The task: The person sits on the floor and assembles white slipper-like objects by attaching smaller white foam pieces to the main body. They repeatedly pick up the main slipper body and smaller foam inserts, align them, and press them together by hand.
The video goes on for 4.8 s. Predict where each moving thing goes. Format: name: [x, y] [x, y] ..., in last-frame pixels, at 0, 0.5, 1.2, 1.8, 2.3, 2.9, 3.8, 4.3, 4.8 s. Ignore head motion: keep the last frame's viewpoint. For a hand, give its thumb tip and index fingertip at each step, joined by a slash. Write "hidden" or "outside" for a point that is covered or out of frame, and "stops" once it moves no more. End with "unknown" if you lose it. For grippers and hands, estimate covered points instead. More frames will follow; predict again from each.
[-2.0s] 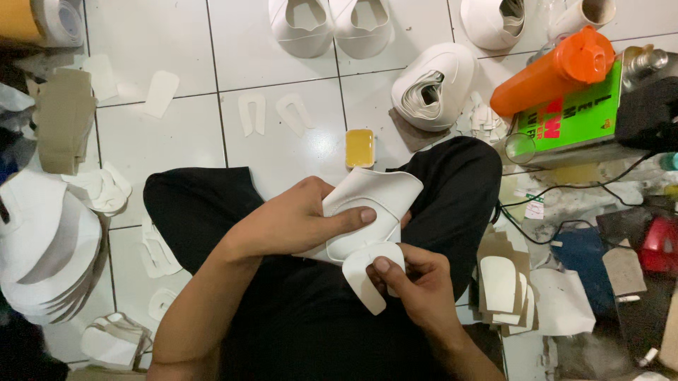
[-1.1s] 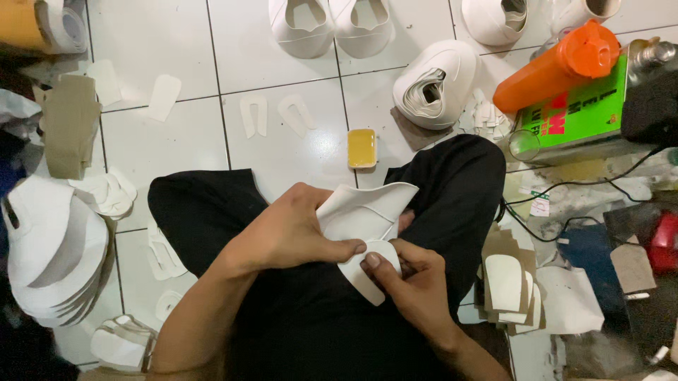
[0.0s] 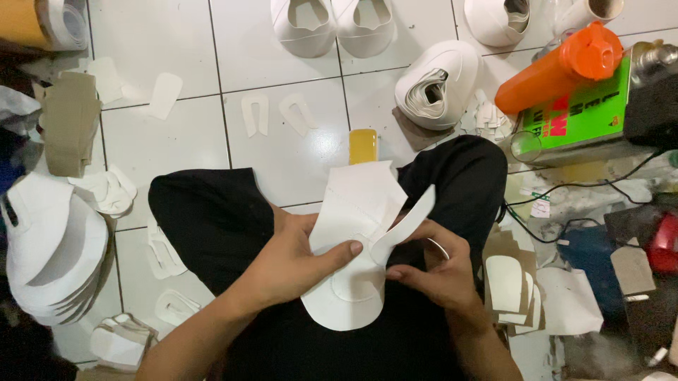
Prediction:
white slipper body: [353, 241] [363, 231] [363, 226] [362, 223] [355, 228] [351, 235] [354, 231] [353, 228] [351, 235]
white U-shaped foam piece: [400, 231] [414, 253] [393, 279] [392, 278] [406, 259] [403, 248] [378, 254] [372, 257] [367, 263]
left hand: [361, 255]/[361, 247] [366, 279]/[358, 246] [354, 252]/[357, 244] [348, 259]/[353, 242] [346, 267]/[353, 249] [363, 272]/[361, 240] [350, 283]/[331, 264] [351, 273]/[330, 254] [345, 278]/[331, 265]
right hand: [389, 281]/[400, 247] [376, 263]/[390, 263] [376, 276]/[374, 267] [380, 267]/[378, 261] [371, 268]/[375, 259] [369, 260]/[378, 258] [368, 267]/[373, 264] [370, 269]/[376, 268] [379, 268]/[386, 270]

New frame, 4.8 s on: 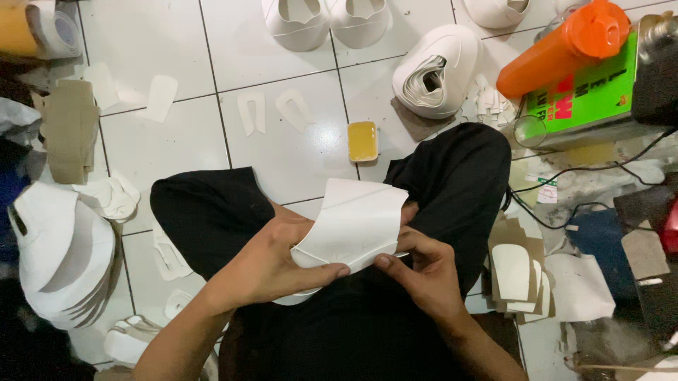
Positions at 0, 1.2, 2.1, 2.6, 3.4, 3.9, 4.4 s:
white slipper body: [347, 233] [350, 259] [342, 253] [343, 261] [330, 202] [326, 210] [310, 216]
white U-shaped foam piece: [366, 260] [374, 272] [370, 264] [382, 264] [371, 236] [368, 233] [346, 238]
left hand: [343, 277]/[329, 265] [370, 271]/[360, 237] [360, 259]/[354, 241] [353, 288]/[351, 258] [327, 243]/[319, 217] [345, 260]/[343, 229] [325, 248]/[331, 222]
right hand: [378, 265]/[385, 267] [365, 277]/[377, 267] [358, 262]/[362, 258] [401, 216]/[387, 275] [370, 234]/[370, 235] [367, 228]/[369, 234] [356, 244]/[349, 238]

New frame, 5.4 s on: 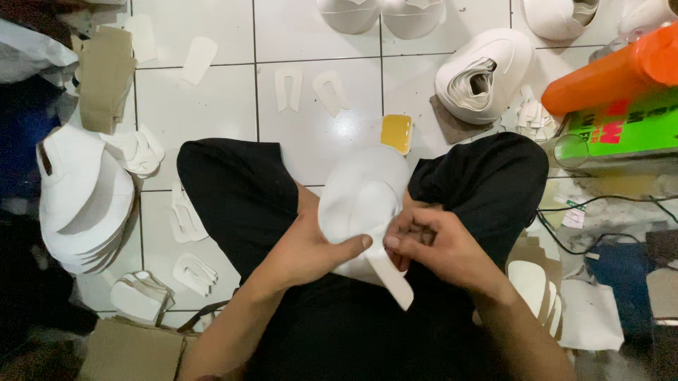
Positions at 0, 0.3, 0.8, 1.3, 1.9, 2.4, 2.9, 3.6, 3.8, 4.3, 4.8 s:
white slipper body: [362, 212] [358, 210] [360, 208] [357, 194] [347, 182] [337, 179] [364, 195] [366, 196] [372, 207] [384, 214] [392, 224]
white U-shaped foam piece: [386, 267] [388, 239] [389, 249] [389, 236] [376, 213] [364, 209] [380, 207] [382, 202] [370, 207] [352, 209] [366, 220]
left hand: [378, 241]/[363, 206] [361, 223]/[362, 214] [377, 229]/[361, 243] [380, 220]/[361, 228] [374, 198]/[346, 203] [349, 181]/[345, 199] [279, 225]/[378, 218] [346, 248]/[367, 203] [346, 214]/[356, 186] [366, 216]/[362, 218] [375, 208]/[369, 225]
right hand: [386, 250]/[385, 245] [380, 224]/[382, 217] [380, 235]/[385, 228] [387, 237]/[388, 224] [391, 245]/[390, 234] [376, 250]/[381, 247] [372, 220]/[380, 225] [422, 208]/[391, 202] [389, 219]/[389, 196] [378, 249]/[389, 224] [381, 262]/[388, 226]

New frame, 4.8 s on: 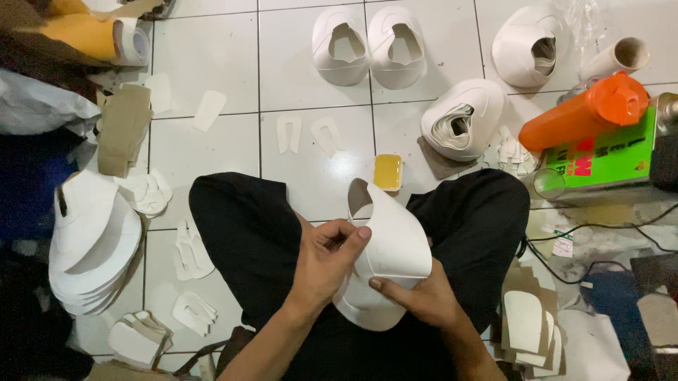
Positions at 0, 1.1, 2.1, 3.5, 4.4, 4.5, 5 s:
white slipper body: [383, 252] [365, 230] [367, 217] [365, 261] [352, 211] [361, 204] outside
white U-shaped foam piece: [360, 249] [389, 244] [372, 234] [359, 261] [362, 189] [374, 179] hidden
left hand: [367, 236]/[362, 252] [376, 259]/[370, 240] [327, 227]/[327, 199] [352, 246]/[360, 241] [324, 204]/[352, 194] [327, 199]/[361, 189] [266, 215]/[288, 210]
right hand: [376, 289]/[382, 255] [404, 245]/[411, 230] [413, 258]/[420, 260] [380, 268]/[372, 242] [390, 232]/[396, 228] [398, 215]/[398, 210] outside

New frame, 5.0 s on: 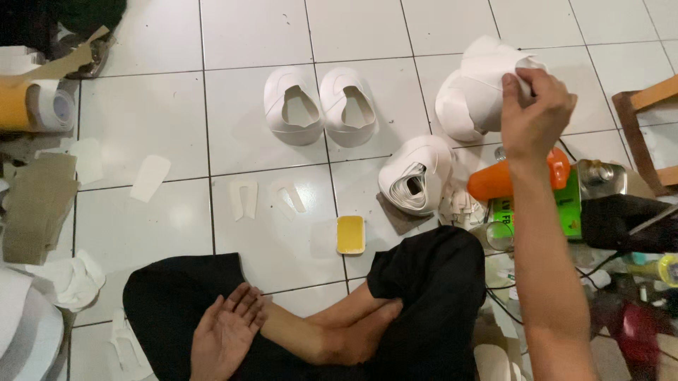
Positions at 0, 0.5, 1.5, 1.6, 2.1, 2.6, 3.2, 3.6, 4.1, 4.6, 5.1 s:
white slipper body: [496, 85] [463, 103] [465, 122] stops
white slipper body: [293, 106] [293, 106] [194, 248] [203, 321] [214, 360] [215, 355] [215, 355] [223, 344] [302, 352] [318, 367] [333, 377]
white U-shaped foam piece: [244, 197] [244, 197] [244, 197] [244, 197] [244, 197] [243, 208] [330, 363] [345, 371] outside outside outside
left hand: [223, 303]/[248, 293] [241, 297]/[262, 285] [176, 336]/[188, 320] outside [205, 265]/[210, 262] [242, 197]/[248, 198] [295, 370]/[318, 373] [228, 331]/[169, 321] [280, 346]/[289, 325] [306, 362]/[308, 346] outside
right hand: [507, 81]/[518, 78] [470, 122]/[468, 115] [396, 302]/[393, 296] [374, 312]/[367, 303] [254, 344]/[256, 314] [348, 325]/[342, 317] [331, 351]/[328, 337] [341, 372]/[344, 356] outside/[358, 377] outside/[383, 379] outside

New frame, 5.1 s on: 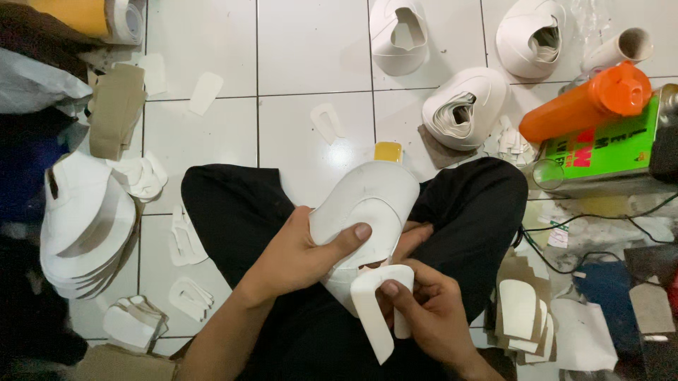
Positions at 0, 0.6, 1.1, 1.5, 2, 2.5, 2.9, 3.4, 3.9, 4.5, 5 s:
white slipper body: [362, 228] [371, 228] [371, 230] [362, 234] [358, 273] [375, 233] [381, 233] [375, 233] [369, 240] [359, 257] [361, 258]
white U-shaped foam piece: [379, 302] [380, 294] [379, 294] [373, 283] [396, 277] [431, 266] [425, 275] [412, 270] [397, 275] [381, 284] [373, 288]
left hand: [367, 235]/[364, 245] [374, 240]/[379, 228] [374, 243]/[383, 223] [370, 268]/[357, 270] [358, 272]/[371, 267] [368, 276]/[367, 274] [379, 284]/[359, 287] [372, 273]/[371, 263] [368, 287]/[369, 264] [362, 299]/[357, 279] [363, 306]/[344, 292]
right hand: [387, 288]/[378, 286] [388, 286]/[390, 303] [387, 284]/[390, 300] [374, 276]/[377, 285] [388, 292]/[400, 285] [391, 274]/[395, 271] [389, 278]/[396, 280] [401, 276]/[412, 274] [385, 288]/[395, 279] [393, 295]/[402, 288] [398, 291]/[417, 286]

